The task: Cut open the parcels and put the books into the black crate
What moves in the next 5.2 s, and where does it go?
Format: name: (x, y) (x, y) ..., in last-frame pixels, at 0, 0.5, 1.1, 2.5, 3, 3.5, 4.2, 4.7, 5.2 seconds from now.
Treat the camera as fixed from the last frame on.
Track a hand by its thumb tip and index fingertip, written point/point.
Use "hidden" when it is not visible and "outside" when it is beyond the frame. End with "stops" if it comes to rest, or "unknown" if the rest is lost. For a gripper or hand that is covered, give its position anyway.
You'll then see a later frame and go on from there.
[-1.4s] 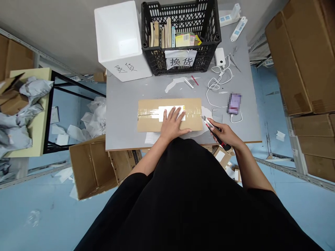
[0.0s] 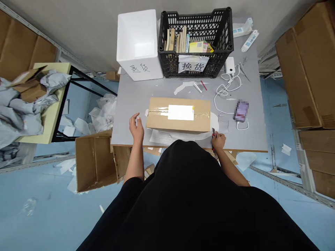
brown cardboard parcel box: (178, 114) (178, 115) (184, 119) (182, 116) (187, 122) (185, 109) (185, 105) stops
red and black utility knife: (214, 138) (213, 140) (212, 144) (212, 144) (212, 144) (212, 144) (212, 137) (216, 132) (160, 99)
left hand: (139, 118)/(140, 114) (153, 121)/(153, 114) (157, 112)/(162, 115) (159, 126)/(162, 125) (159, 115)/(159, 119) (160, 107)/(157, 112) (152, 106)/(160, 108) (159, 110)/(158, 103) (160, 109)/(158, 95)
right hand: (214, 137)/(215, 132) (202, 124)/(198, 123) (209, 111)/(205, 116) (203, 122)/(201, 123) (209, 112)/(210, 115) unknown

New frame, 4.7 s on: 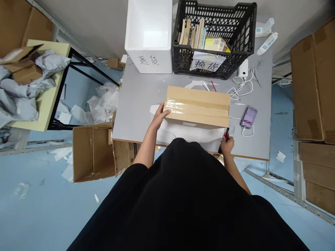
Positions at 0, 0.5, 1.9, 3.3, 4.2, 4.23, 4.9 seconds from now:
red and black utility knife: (225, 139) (184, 105) (178, 96) (253, 109) (263, 123) (262, 123) (266, 122)
left hand: (170, 110)/(168, 102) (171, 110)/(170, 94) (170, 109)/(171, 95) (172, 109)/(171, 95) (196, 114)/(194, 99) (202, 117)/(200, 101) (222, 128)/(221, 107)
right hand: (225, 137)/(226, 137) (195, 111)/(190, 103) (184, 108)/(175, 101) (241, 117)/(228, 108) (243, 120)/(240, 110) (242, 120)/(239, 110) (240, 119)/(236, 108)

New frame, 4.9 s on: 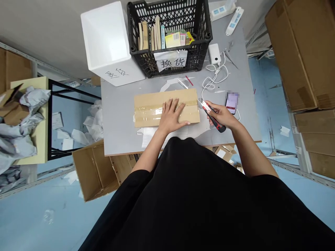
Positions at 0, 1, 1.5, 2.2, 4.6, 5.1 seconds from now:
red and black utility knife: (213, 116) (214, 132) (214, 132) hidden (197, 134) (197, 134)
right hand: (207, 112)/(204, 101) (207, 128)/(202, 116) (212, 128)/(214, 128) (197, 115)/(193, 112) (187, 131)/(185, 123) (183, 127)/(181, 126)

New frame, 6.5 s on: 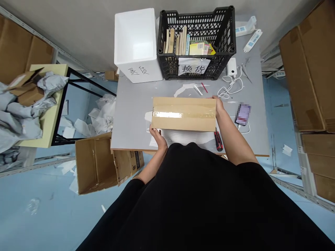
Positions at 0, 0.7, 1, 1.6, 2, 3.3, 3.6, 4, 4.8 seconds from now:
red and black utility knife: (218, 140) (218, 137) (228, 133) (238, 127) (237, 125) (235, 143) (227, 138) (211, 140) (212, 149)
left hand: (154, 130)/(152, 123) (200, 127)/(199, 115) (203, 128)/(201, 113) (206, 130)/(202, 114) (207, 130)/(202, 113) (206, 131)/(200, 113) (206, 132)/(200, 114) (193, 130)/(187, 114) (191, 131)/(184, 114)
right hand: (213, 92)/(212, 98) (215, 141)/(219, 139) (220, 132)/(226, 126) (230, 123)/(228, 114) (228, 122)/(226, 112) (231, 141)/(226, 129) (224, 136)/(227, 134) (211, 137)/(212, 135) (197, 130)/(200, 115)

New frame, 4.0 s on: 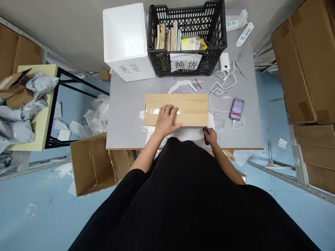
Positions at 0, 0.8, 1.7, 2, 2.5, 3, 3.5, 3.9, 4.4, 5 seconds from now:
brown cardboard parcel box: (176, 110) (177, 111) (175, 112) (175, 118) (177, 115) (176, 115) (176, 119) (176, 112) (177, 115) (175, 111)
red and black utility knife: (206, 135) (204, 143) stops
left hand: (185, 125)/(179, 110) (184, 127)/(177, 110) (173, 130)/(178, 125) (177, 144)/(180, 136) (177, 133)/(176, 127) (178, 134)/(177, 126) (148, 106)/(147, 94) (148, 86)/(145, 94) (153, 91)/(148, 90) (170, 108)/(174, 104)
right hand: (205, 133)/(207, 131) (190, 126)/(193, 110) (200, 130)/(195, 126) (193, 143)/(190, 132) (188, 133)/(185, 127) (186, 135)/(184, 127) (202, 107)/(206, 93) (204, 85)/(208, 94) (202, 91)/(205, 93) (174, 113)/(174, 107)

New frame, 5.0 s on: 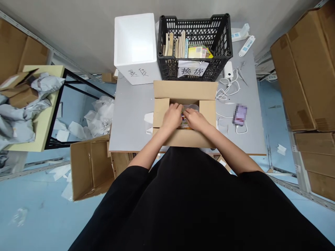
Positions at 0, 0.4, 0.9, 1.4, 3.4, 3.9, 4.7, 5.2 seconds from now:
stack of books in white foam wrap: (184, 121) (184, 121) (184, 121) (184, 121) (177, 121) (178, 114) (178, 91) (188, 123)
left hand: (180, 112)/(184, 109) (180, 117)/(179, 108) (158, 113)/(154, 105) (158, 113)/(157, 109) (173, 118)/(171, 119) (173, 111)/(173, 112) (167, 90)/(162, 85) (175, 129)/(164, 112)
right hand: (182, 117)/(182, 112) (186, 117)/(186, 111) (211, 112)/(216, 103) (211, 111)/(214, 103) (183, 118)/(179, 118) (186, 112)/(182, 112) (189, 89)/(188, 88) (203, 129)/(203, 114)

